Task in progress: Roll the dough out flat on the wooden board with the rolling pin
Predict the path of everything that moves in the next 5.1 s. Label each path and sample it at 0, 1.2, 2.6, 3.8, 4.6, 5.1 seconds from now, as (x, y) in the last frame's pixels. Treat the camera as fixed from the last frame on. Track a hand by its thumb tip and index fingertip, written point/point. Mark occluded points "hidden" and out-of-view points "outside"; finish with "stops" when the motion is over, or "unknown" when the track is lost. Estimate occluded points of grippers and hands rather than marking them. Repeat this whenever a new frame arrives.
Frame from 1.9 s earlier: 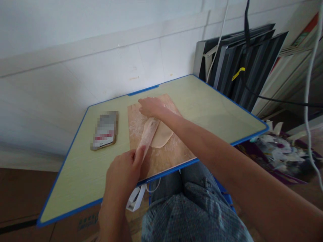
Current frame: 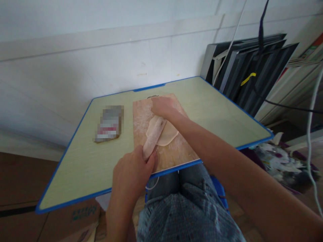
wooden rolling pin: (154, 135) (164, 136) (170, 144) (164, 133) (159, 124) (162, 127)
left hand: (152, 153)/(144, 160) (155, 155)/(147, 158) (157, 160)/(148, 163) (143, 130)/(139, 122) (137, 115)/(136, 119) (141, 122)/(140, 126)
right hand: (154, 106)/(153, 106) (173, 111)/(165, 102) (193, 125)/(188, 114) (181, 115)/(175, 106) (172, 103)/(169, 96) (175, 108)/(173, 104)

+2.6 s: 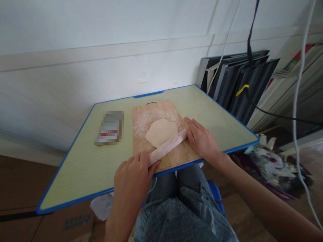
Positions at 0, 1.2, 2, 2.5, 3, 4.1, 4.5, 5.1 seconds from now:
wooden rolling pin: (167, 147) (162, 137) (157, 129) (160, 131) (156, 127) (156, 126) (159, 133) (154, 125)
left hand: (155, 162)/(147, 165) (142, 134)/(139, 127) (137, 120)/(136, 124) (141, 126)/(140, 131) unknown
right hand: (188, 130)/(183, 120) (177, 121)/(172, 112) (169, 109)/(167, 103) (172, 114)/(171, 111) (169, 109)/(169, 108) (167, 108)/(169, 110) (169, 120)/(170, 119) (167, 109)/(168, 110)

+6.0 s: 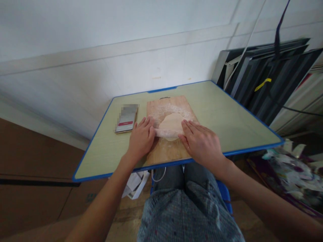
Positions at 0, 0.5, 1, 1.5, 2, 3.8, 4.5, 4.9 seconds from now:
wooden rolling pin: (168, 133) (169, 127) (170, 126) (172, 125) (172, 117) (172, 112) (167, 111) (175, 98)
left hand: (152, 127)/(154, 120) (156, 119)/(157, 117) (156, 117)/(156, 118) (158, 116)/(156, 120) (160, 108)/(156, 114) (167, 103)/(161, 107) (179, 125)/(175, 110) (184, 134)/(180, 118)
right hand: (181, 134)/(182, 122) (179, 124)/(182, 126) (180, 122)/(180, 120) (179, 115)/(180, 117) (176, 104)/(180, 109) unknown

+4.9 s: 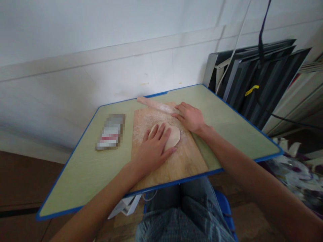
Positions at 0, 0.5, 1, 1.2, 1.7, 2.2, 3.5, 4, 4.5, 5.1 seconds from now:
wooden rolling pin: (165, 108) (167, 101) (170, 96) (162, 104) (157, 122) (160, 123) (162, 134) (162, 120) stops
flat round of dough: (165, 136) (156, 122) (161, 130) (162, 131) (159, 135) stops
left hand: (174, 149)/(170, 130) (152, 125)/(150, 132) (152, 122)/(155, 125) (149, 132)/(151, 125) (146, 118)/(144, 121) (150, 119)/(152, 116) (149, 130)/(150, 123) (148, 109)/(148, 112) (147, 113)/(146, 116) (147, 109)/(145, 112)
right hand: (173, 114)/(174, 111) (176, 109)/(177, 107) (179, 106)/(179, 105) (173, 112)/(173, 109) (168, 118)/(167, 116) (168, 122)/(173, 120) (172, 136)/(175, 124) unknown

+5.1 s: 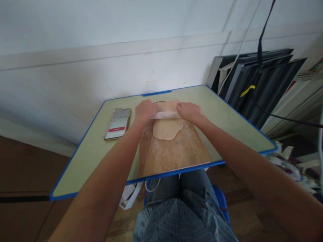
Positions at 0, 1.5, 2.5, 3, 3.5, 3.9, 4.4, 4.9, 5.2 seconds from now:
right hand: (179, 107)/(179, 109) (176, 103)/(176, 106) stops

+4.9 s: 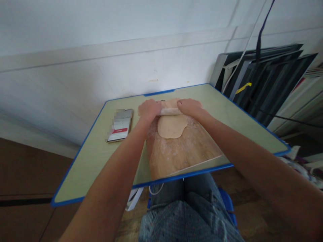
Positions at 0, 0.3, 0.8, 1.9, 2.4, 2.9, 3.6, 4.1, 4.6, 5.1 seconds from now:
left hand: (158, 103)/(154, 106) (159, 102)/(154, 106) (158, 103)/(154, 107) (158, 103)/(154, 106) (158, 103)/(154, 107) (158, 103)/(154, 107) (158, 103)/(154, 107) (159, 104)/(155, 108) (158, 107)/(155, 112) (159, 114)/(154, 118)
right hand: (179, 104)/(178, 105) (180, 104)/(178, 105) (180, 105)/(178, 106) (179, 103)/(179, 104) (180, 104)/(179, 104) (180, 104)/(178, 104) (180, 105)/(178, 104) (180, 105)/(178, 105) (180, 107)/(180, 111) (180, 115)/(184, 119)

